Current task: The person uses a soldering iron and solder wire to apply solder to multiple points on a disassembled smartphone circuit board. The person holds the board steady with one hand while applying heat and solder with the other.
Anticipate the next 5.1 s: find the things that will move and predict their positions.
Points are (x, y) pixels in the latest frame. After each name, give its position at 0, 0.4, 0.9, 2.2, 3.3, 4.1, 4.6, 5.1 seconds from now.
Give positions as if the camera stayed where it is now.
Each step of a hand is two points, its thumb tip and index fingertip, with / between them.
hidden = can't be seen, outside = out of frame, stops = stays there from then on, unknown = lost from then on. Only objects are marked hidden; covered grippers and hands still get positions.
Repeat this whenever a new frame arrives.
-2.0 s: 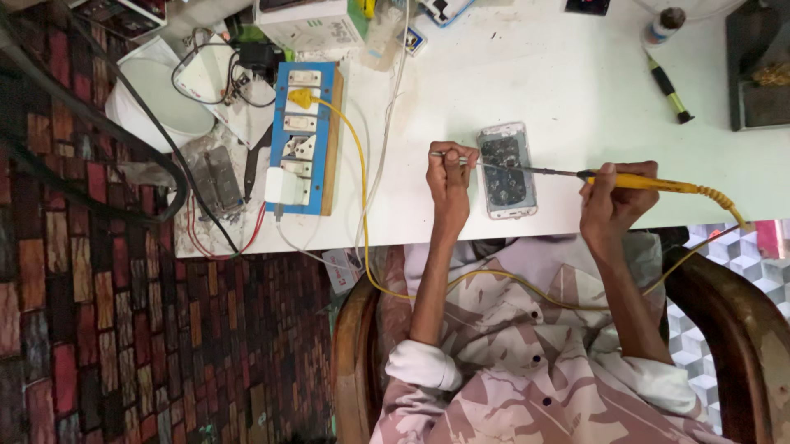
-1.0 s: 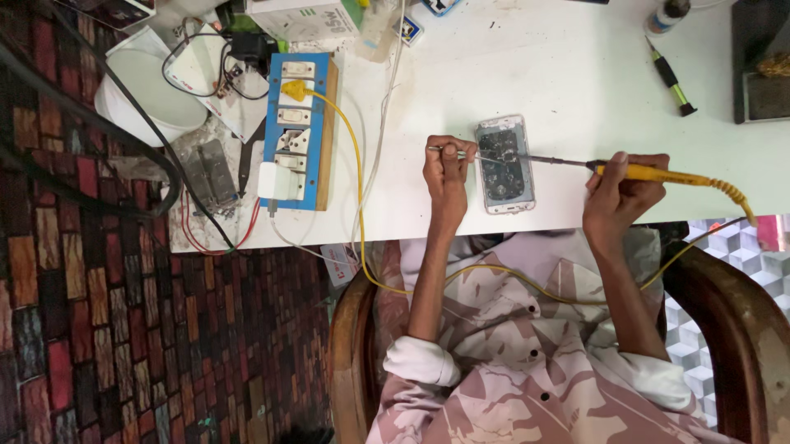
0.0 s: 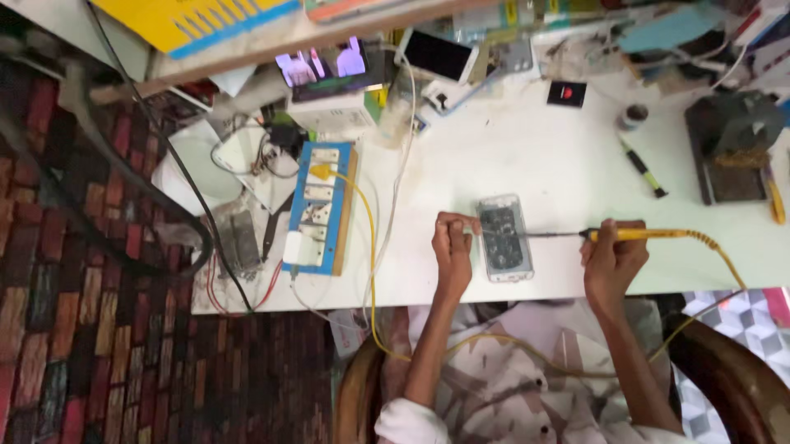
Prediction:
yellow soldering iron: (615, 234) (616, 232) (620, 231) (622, 234) (624, 234) (625, 235) (616, 239) (615, 267)
right hand: (608, 219)/(607, 230) (609, 218)/(605, 228) (615, 218)/(613, 227) (619, 220)/(615, 227) (621, 218)/(617, 228) (622, 221)/(620, 231) (611, 223)/(613, 233) (603, 250)/(616, 257)

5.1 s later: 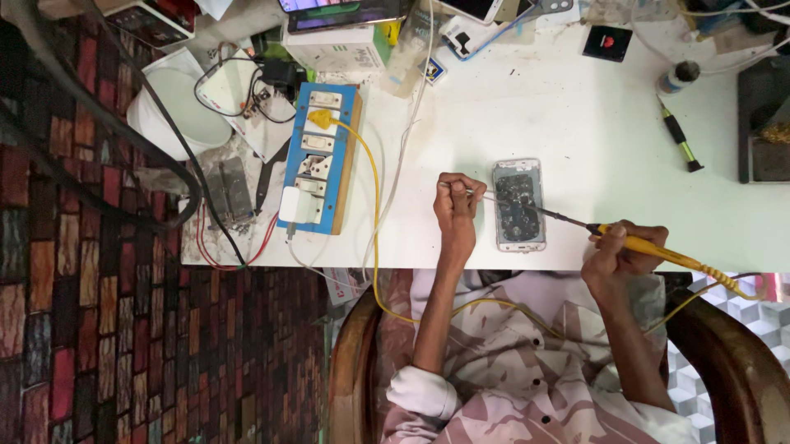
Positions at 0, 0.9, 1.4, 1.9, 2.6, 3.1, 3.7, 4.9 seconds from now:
yellow soldering iron: (627, 241) (635, 230) (637, 222) (645, 217) (638, 204) (637, 202) stops
right hand: (618, 222)/(630, 230) (633, 215)/(632, 221) (638, 204)/(637, 220) (655, 201)/(652, 210) (637, 189)/(632, 201) (636, 188)/(629, 198) stops

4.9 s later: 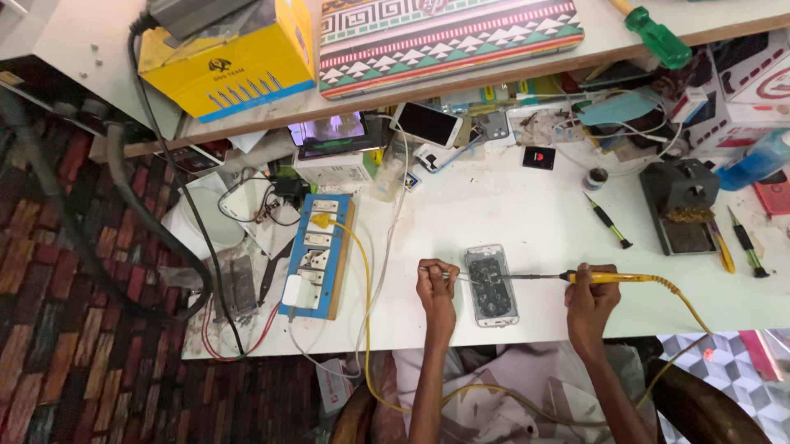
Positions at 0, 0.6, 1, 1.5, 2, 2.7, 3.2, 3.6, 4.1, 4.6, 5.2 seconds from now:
yellow soldering iron: (589, 277) (576, 283) (571, 264) (588, 270) stops
right hand: (584, 264)/(581, 276) (558, 271)/(565, 280) (560, 251)/(563, 262) (581, 257)/(580, 271) stops

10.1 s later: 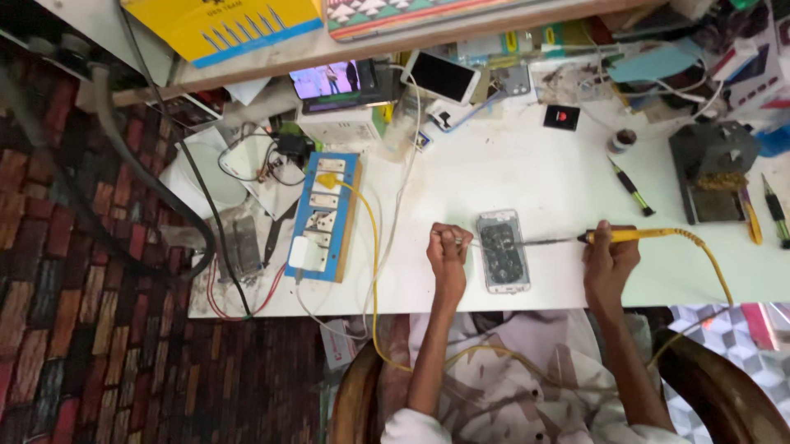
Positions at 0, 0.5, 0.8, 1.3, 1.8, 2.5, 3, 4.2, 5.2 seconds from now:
right hand: (603, 221)/(601, 233) (605, 223)/(602, 234) (607, 227)/(604, 238) (613, 236)/(609, 241) (607, 236)/(607, 244) stops

